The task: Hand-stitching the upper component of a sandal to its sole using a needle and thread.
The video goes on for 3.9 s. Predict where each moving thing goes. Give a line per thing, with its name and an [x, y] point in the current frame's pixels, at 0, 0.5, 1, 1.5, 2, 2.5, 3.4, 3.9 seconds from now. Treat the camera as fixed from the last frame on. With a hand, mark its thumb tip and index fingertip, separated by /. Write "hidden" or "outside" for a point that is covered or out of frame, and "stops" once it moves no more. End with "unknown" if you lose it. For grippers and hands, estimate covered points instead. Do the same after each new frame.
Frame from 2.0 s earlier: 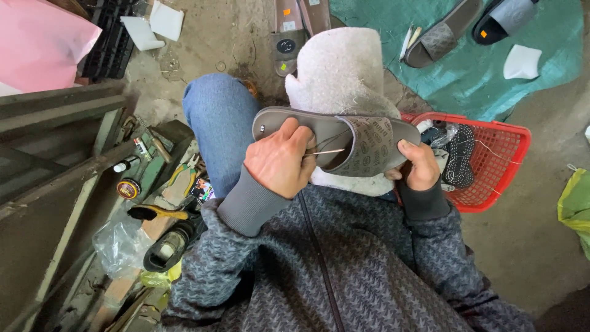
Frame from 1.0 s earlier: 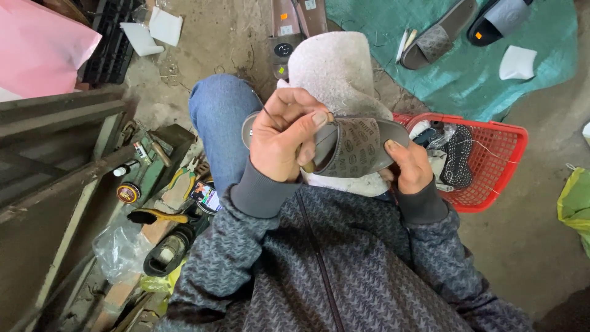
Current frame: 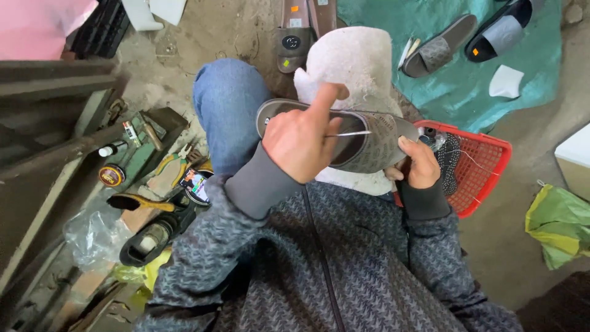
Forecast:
grey-brown patterned slide sandal: [345, 139] [359, 138] [371, 144] [361, 137] [357, 135] [349, 137] [352, 139] [354, 144]
wooden-handled stitching awl: [324, 136] [337, 140] [327, 112] [345, 130] [333, 136] [327, 136] [331, 144] [324, 128]
left hand: [332, 123]/[340, 99] [340, 135]/[344, 130] [351, 104]/[367, 66] [338, 121]/[352, 102] [332, 132]/[337, 130] [324, 140]/[324, 129] [328, 144]/[324, 141] [333, 133]/[329, 127]
right hand: [393, 156]/[399, 139] [399, 144]/[394, 159] [400, 140]/[387, 152] [398, 151]/[385, 158] [391, 153]/[394, 164] [396, 150]/[385, 152] [400, 161]/[382, 173] [397, 165]/[385, 176]

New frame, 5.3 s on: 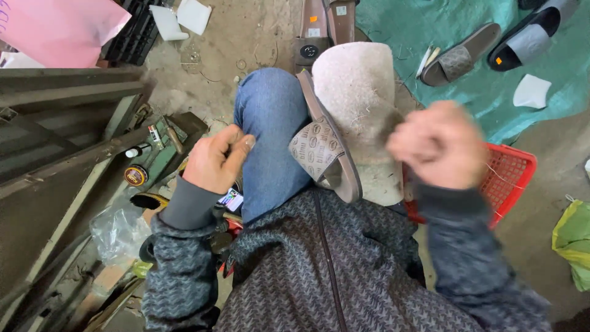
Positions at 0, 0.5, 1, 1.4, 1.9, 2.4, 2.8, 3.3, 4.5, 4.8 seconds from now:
grey-brown patterned slide sandal: [324, 140] [324, 140] [338, 146] [355, 150] [370, 149] [371, 148] [372, 147] [376, 148] [336, 155] [356, 160]
wooden-handled stitching awl: [226, 152] [224, 148] [234, 142] [262, 207] [338, 141] [345, 141] [345, 146] [344, 142] [293, 194] [307, 180]
thin dark thread: hidden hidden [279, 106] hidden hidden hidden hidden hidden [375, 163] [375, 163]
left hand: [249, 141]/[230, 156] [249, 129]/[246, 145] [239, 150]/[233, 116] [299, 201]/[310, 175] [332, 149]/[328, 158] [332, 145]/[338, 156] [332, 152]/[343, 155] [339, 151]/[344, 148] [297, 204]/[299, 179] [306, 188]/[315, 169]
right hand: [423, 129]/[435, 155] [552, 209]/[576, 167] [330, 196]/[367, 131] [344, 198]/[403, 134] [346, 194]/[406, 136] [345, 197]/[404, 135] [347, 197]/[404, 138] [350, 196]/[408, 135] [311, 208]/[341, 161] [348, 184]/[350, 162]

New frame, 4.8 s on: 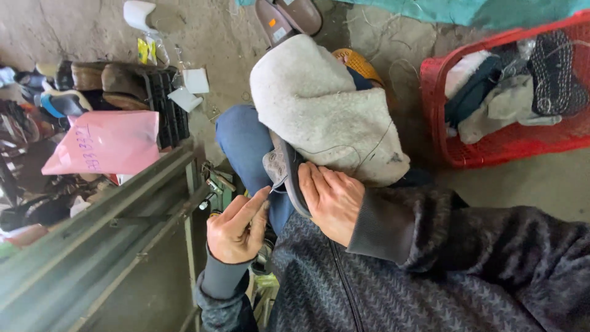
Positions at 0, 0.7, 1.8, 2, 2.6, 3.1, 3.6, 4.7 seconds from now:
grey-brown patterned slide sandal: [287, 171] [298, 156] [265, 177] [263, 172] [273, 180] [269, 181] [269, 181] [247, 175]
wooden-handled stitching awl: [261, 203] [265, 182] [255, 201] [256, 192] [262, 197] [250, 219] [244, 243] [236, 229]
thin dark thread: [341, 148] [341, 148] [281, 184] [283, 155] [286, 165] [277, 172] [272, 208] [255, 208]
left hand: [263, 210]/[265, 190] [274, 179]/[281, 171] [260, 198]/[261, 198] [263, 188]/[260, 185] [275, 195]/[264, 199] [272, 207]/[251, 231] [258, 237]/[242, 260] [253, 230]/[245, 201]
right hand: [309, 187]/[301, 167] [310, 187]/[306, 159] [297, 185]/[292, 198] [286, 155]/[270, 150] [294, 162]/[269, 151] [285, 170]/[265, 159] [310, 186]/[297, 189] [243, 212]/[247, 211]

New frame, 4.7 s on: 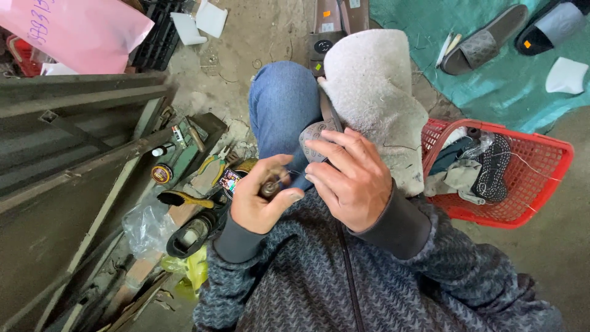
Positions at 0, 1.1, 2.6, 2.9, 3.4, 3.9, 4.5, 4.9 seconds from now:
grey-brown patterned slide sandal: [323, 134] [328, 150] [357, 147] [358, 146] [359, 140] [361, 143] [359, 139] [360, 147]
wooden-handled stitching awl: [271, 186] [278, 219] [346, 190] [364, 197] [295, 130] [331, 141] [321, 157] [317, 162]
left hand: [297, 193]/[290, 161] [300, 210]/[287, 227] [363, 187]/[377, 171] [388, 202]/[396, 174] [301, 130]/[301, 117] [334, 143]/[325, 141] [328, 160]/[341, 166] [333, 171]/[350, 169]
right hand: [311, 169]/[309, 170] [346, 228]/[343, 142] [376, 182]/[370, 161] [386, 185]/[379, 174] [399, 180]/[401, 171] [400, 175]/[398, 185] [383, 183]/[381, 175] [385, 182]/[381, 185]

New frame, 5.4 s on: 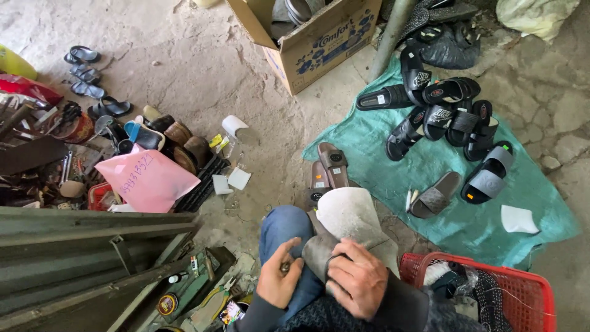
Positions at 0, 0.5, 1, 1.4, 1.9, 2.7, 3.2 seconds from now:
wooden-handled stitching awl: [286, 267] [292, 290] [301, 297] [288, 299] [285, 302] [295, 295] [270, 270]
left hand: [300, 259]/[301, 241] [313, 280]/[319, 276] [318, 290]/[327, 292] [304, 294]/[314, 284] [299, 297]/[309, 299] [309, 291]/[318, 281] [273, 278]/[275, 261]
right hand: [325, 278]/[331, 277] [342, 274]/[331, 250] [433, 285]/[432, 287] [372, 274]/[374, 245] [353, 282]/[336, 268] [331, 307]/[360, 295] [327, 295]/[343, 240]

